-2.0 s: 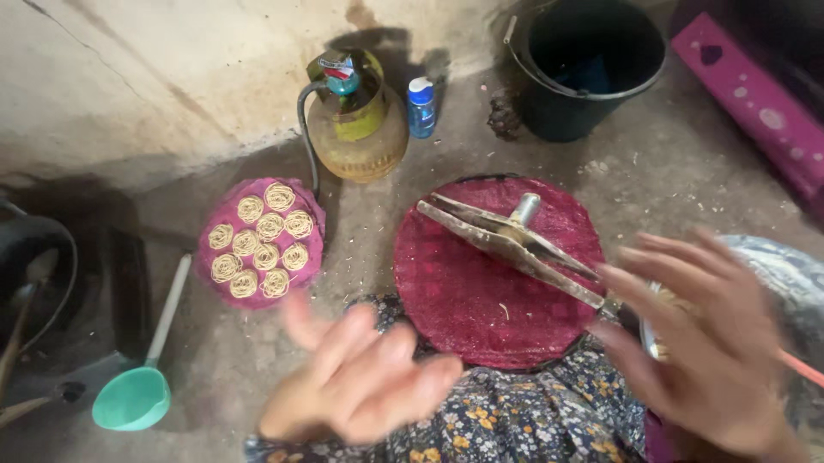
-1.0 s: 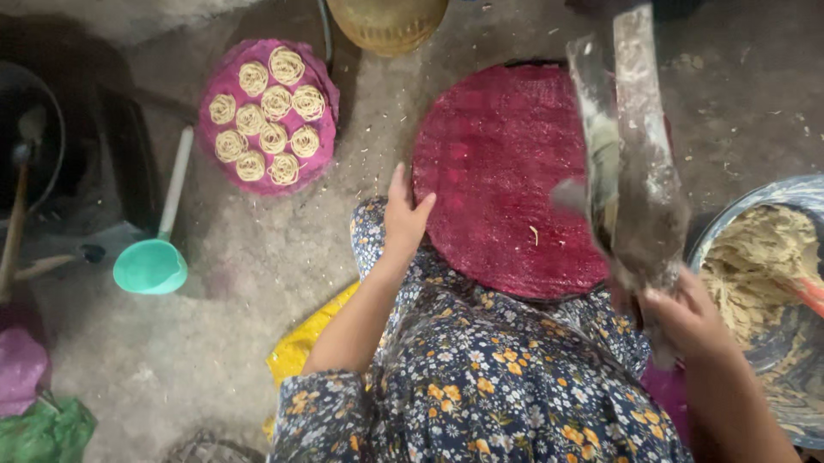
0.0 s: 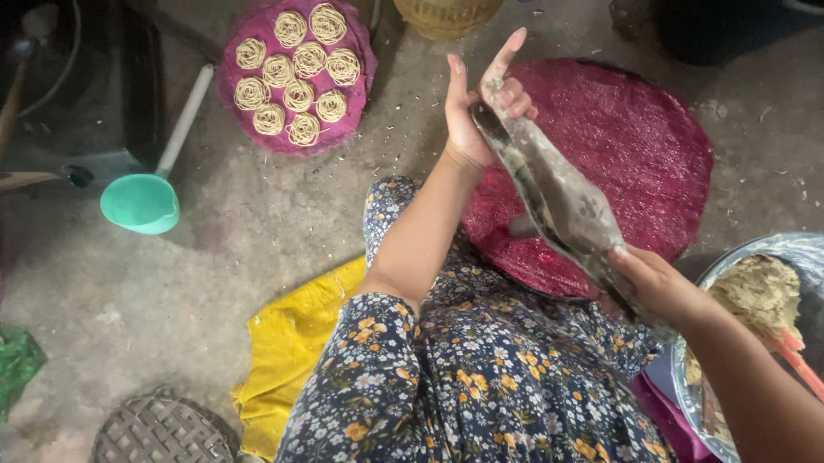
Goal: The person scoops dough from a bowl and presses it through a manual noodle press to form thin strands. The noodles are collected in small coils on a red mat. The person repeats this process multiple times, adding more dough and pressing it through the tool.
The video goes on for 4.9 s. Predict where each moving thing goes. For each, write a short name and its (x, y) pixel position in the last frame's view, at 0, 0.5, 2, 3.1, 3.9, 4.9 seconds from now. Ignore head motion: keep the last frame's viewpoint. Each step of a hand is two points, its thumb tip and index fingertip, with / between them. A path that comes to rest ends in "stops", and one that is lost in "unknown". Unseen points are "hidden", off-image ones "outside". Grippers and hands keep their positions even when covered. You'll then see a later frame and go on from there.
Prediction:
noodle press barrel half with two handles: (543, 212) (543, 213) (558, 212) (713, 283) (757, 195) (652, 203)
noodle press plunger half with two handles: (577, 206) (583, 211) (597, 229) (786, 304) outside (711, 277)
wooden-handled dough spatula: hidden (722, 376) (722, 376) (722, 376) (722, 376) (660, 364)
left hand: (443, 57)/(519, 37) (434, 39)/(525, 12) (533, 212)/(529, 202) (676, 291)/(668, 270) outside (699, 247)/(730, 225)
right hand: (616, 252)/(593, 271) (636, 274)/(620, 277) (632, 303)/(619, 282) (744, 331)/(791, 293) (660, 342)/(713, 338) (614, 346)/(611, 342)

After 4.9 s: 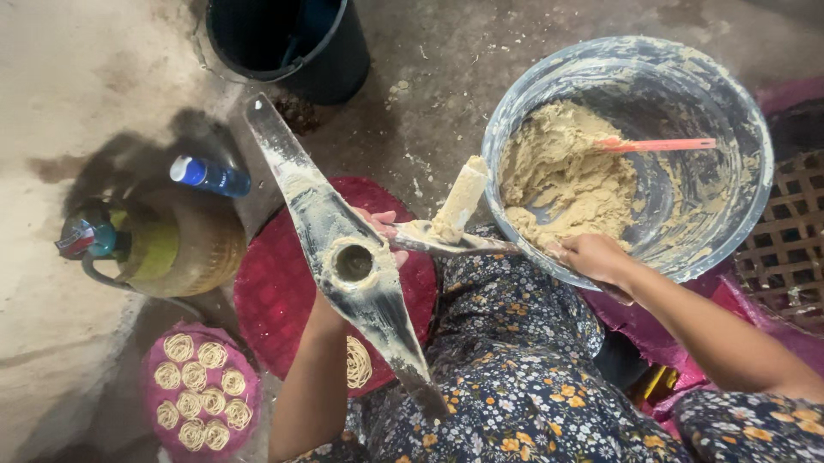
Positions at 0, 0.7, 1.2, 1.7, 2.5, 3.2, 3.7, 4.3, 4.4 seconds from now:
noodle press barrel half with two handles: (353, 264) (363, 273) (373, 252) (481, 191) (473, 157) (439, 163) (464, 156) (442, 146) (425, 149)
noodle press plunger half with two handles: (444, 237) (450, 249) (442, 260) (463, 251) (471, 236) (486, 192) (465, 238) (494, 174) (478, 175)
wooden-handled dough spatula: (566, 251) (574, 248) (609, 241) (600, 131) (555, 125) (557, 111) (599, 97) (505, 144) (504, 133)
left hand: (400, 249)/(387, 229) (403, 265)/(395, 239) (406, 255)/(400, 228) (489, 200)/(493, 169) (468, 168)/(465, 143) (441, 156)/(431, 136) (458, 162)/(449, 147) (446, 147)/(437, 123) (439, 147)/(426, 123)
right hand: (559, 256)/(559, 252) (577, 254)/(581, 257) (629, 246)/(618, 237) (639, 138)/(596, 112) (614, 127)/(566, 111) (618, 119)/(610, 90) (530, 149)/(503, 131) (522, 160)/(520, 142) (539, 157)/(542, 131)

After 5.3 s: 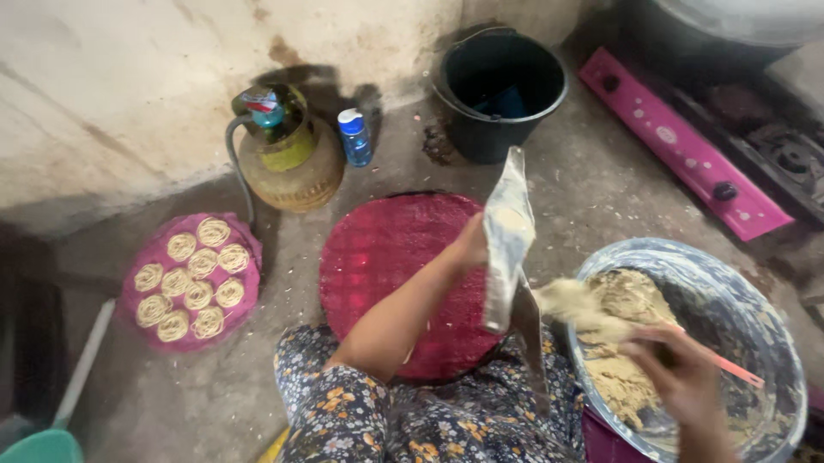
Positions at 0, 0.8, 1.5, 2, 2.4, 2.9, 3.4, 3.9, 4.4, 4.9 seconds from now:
noodle press barrel half with two handles: (509, 231) (373, 282) (377, 287) (348, 292) (400, 298) (400, 289) (394, 294) (391, 303) (421, 295) (428, 264)
noodle press plunger half with two handles: (530, 315) (493, 271) (397, 267) (420, 252) (448, 241) (432, 262) (429, 277) (427, 290) (465, 289) (469, 261)
wooden-handled dough spatula: (612, 328) hidden hidden hidden hidden (596, 395) stops
left hand: (523, 253)/(528, 236) (400, 301)/(406, 251) (385, 309)/(388, 263) (299, 302)/(304, 194) (313, 244)/(321, 136) (289, 199)/(319, 197) (263, 208)/(294, 214) (257, 220)/(289, 230) (407, 258)/(419, 260) (403, 289)/(401, 293)
right hand: (634, 351)/(637, 337) (507, 290)/(453, 243) (402, 326)/(398, 254) (472, 326)/(416, 300) (499, 277)/(464, 307) (500, 296)/(472, 292) (520, 323)/(501, 312) (514, 341)/(495, 318) (511, 342)/(496, 313) (508, 325)/(496, 295)

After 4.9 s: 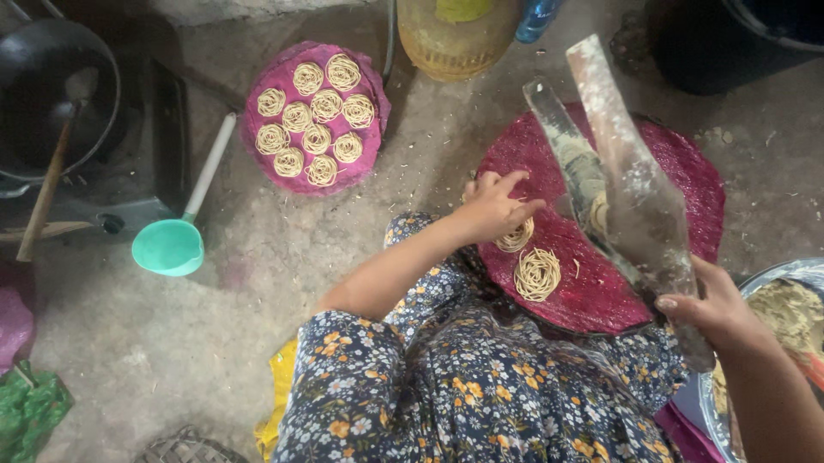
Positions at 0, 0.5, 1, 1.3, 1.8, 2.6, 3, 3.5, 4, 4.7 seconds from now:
noodle press barrel half with two handles: (586, 195) (598, 223) (587, 222) (583, 223) (573, 224) (592, 205) (624, 210) (597, 264) (594, 267) (598, 293)
noodle press plunger half with two handles: (644, 212) (663, 214) (636, 225) (626, 227) (619, 236) (638, 234) (675, 233) (637, 273) (642, 288) (644, 319)
left hand: (541, 211)/(527, 211) (508, 14)/(611, 25) (516, 57)/(552, 92) (498, 36)/(537, 79) (485, 41)/(528, 86) (583, 205)/(580, 217) (583, 184)/(573, 153) (573, 102)/(633, 103) (573, 110)/(621, 99) (563, 139)/(621, 149)
right hand: (667, 304)/(650, 259) (697, 286)/(649, 265) (678, 288)/(655, 285) (662, 299)/(641, 291) (650, 310)/(638, 293) (660, 313)/(655, 287) (685, 324)/(668, 298) (663, 332)/(645, 331) (672, 357)/(655, 350) (673, 389)/(666, 365)

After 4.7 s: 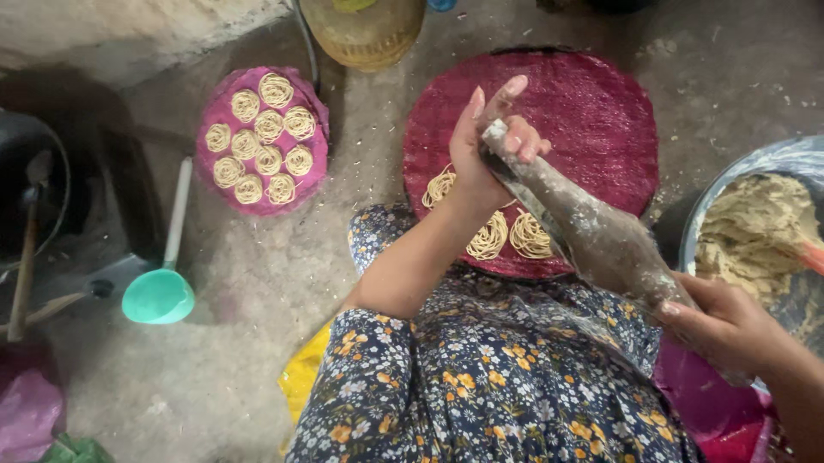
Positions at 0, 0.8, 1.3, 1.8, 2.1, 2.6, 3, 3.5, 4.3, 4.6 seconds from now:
noodle press barrel half with two handles: (556, 231) (588, 196) (599, 198) (608, 183) (604, 200) (600, 212) (615, 211) (646, 188) (623, 139) (620, 230)
noodle press plunger half with two handles: (605, 244) (637, 212) (646, 194) (644, 189) (642, 206) (634, 218) (655, 220) (687, 195) (662, 87) (699, 139)
left hand: (469, 88)/(525, 82) (554, 231)/(557, 220) outside (522, 20)/(584, 5) (518, 13)/(590, 3) (502, 24)/(566, 41) (585, 67)/(654, 86) (617, 166)/(605, 187) (640, 111)/(634, 88) (641, 172)/(642, 157)
right hand: (660, 308)/(654, 287) (680, 289)/(661, 276) (688, 255)/(656, 260) (691, 245)/(675, 249) (696, 270)/(681, 263) (679, 283)/(670, 267) (701, 298)/(692, 273) (716, 275)/(702, 252) (681, 166)/(687, 137) (693, 184)/(714, 117)

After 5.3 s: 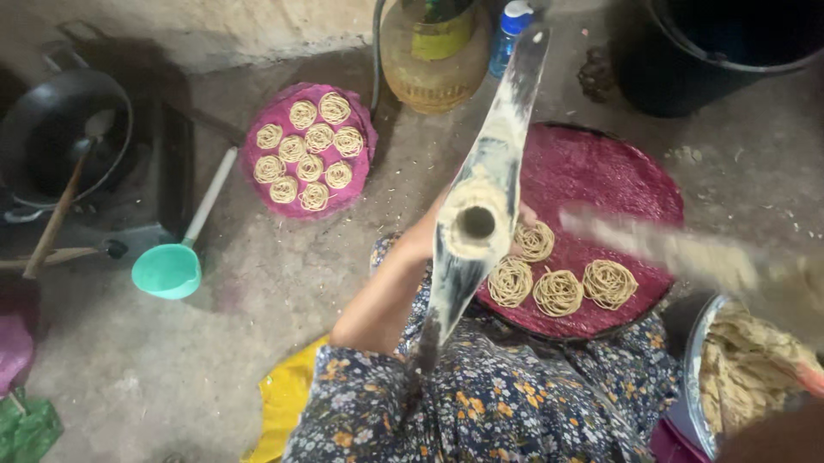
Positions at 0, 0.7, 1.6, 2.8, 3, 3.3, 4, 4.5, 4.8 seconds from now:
noodle press barrel half with two handles: (475, 223) (222, 276) (232, 269) (235, 194) (267, 163) (319, 121) (414, 137) (613, 192) (756, 313)
noodle press plunger half with two handles: (734, 270) (339, 213) (352, 213) (321, 208) (354, 193) (393, 179) (487, 204) (701, 298) hidden
wooden-handled dough spatula: (729, 433) (729, 433) (729, 433) (724, 410) (709, 395) (746, 403) (724, 369) outside outside
left hand: (502, 253)/(521, 203) (252, 269)/(236, 246) (263, 260)/(248, 239) (246, 220)/(238, 201) (272, 198)/(272, 179) (314, 167)/(321, 155) (405, 186)/(414, 183) (636, 228)/(655, 197) (777, 325)/(782, 282)
right hand: (822, 343)/outside (525, 211)/(511, 209) (538, 271)/(512, 267) (718, 410)/(738, 413) (678, 397)/(707, 404) (738, 435)/(743, 426) (712, 391)/(709, 371) outside outside

